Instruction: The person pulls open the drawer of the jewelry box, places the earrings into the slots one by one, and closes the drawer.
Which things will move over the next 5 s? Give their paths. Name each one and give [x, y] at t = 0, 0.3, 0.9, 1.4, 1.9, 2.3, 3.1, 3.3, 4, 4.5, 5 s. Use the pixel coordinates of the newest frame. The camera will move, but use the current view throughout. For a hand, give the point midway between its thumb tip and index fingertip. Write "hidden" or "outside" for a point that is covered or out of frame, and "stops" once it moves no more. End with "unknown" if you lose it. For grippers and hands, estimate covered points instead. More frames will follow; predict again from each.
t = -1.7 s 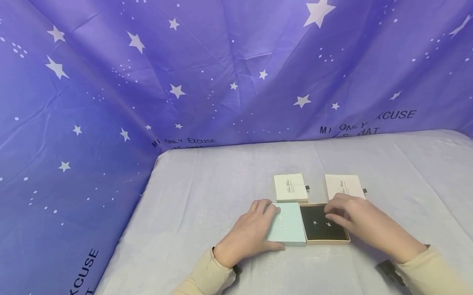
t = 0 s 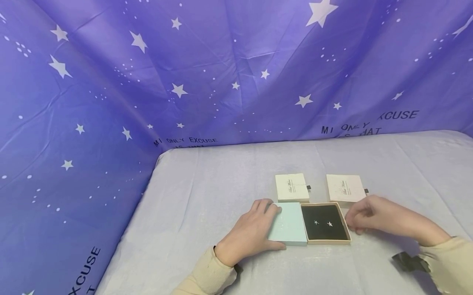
mint green jewelry box with drawer: [288, 223] [288, 223] [288, 223] [288, 223] [287, 223] [287, 222] [287, 222] [287, 223] [287, 223] [285, 222] [272, 217]
left hand: [288, 229] [288, 229] [289, 229] [288, 229] [288, 228] [288, 229] [288, 229] [288, 229] [289, 229] [288, 229] [276, 225]
right hand: [357, 224] [356, 226] [353, 227] [351, 227] [336, 229] [323, 230] [311, 228] [307, 221] [302, 224] [303, 224] [290, 221]

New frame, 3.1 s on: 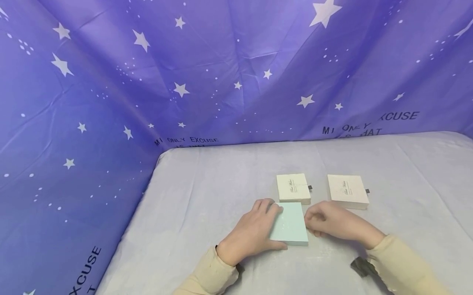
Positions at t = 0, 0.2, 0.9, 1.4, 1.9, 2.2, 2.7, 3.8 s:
mint green jewelry box with drawer: [289, 222] [289, 222] [288, 223] [287, 222] [274, 217] [261, 210] [244, 198] [241, 191]
left hand: [290, 229] [290, 229] [291, 229] [290, 229] [278, 225] [265, 218] [249, 207] [247, 197]
right hand: [313, 228] [309, 221] [304, 224] [305, 224] [293, 221] [281, 213] [264, 201] [261, 194]

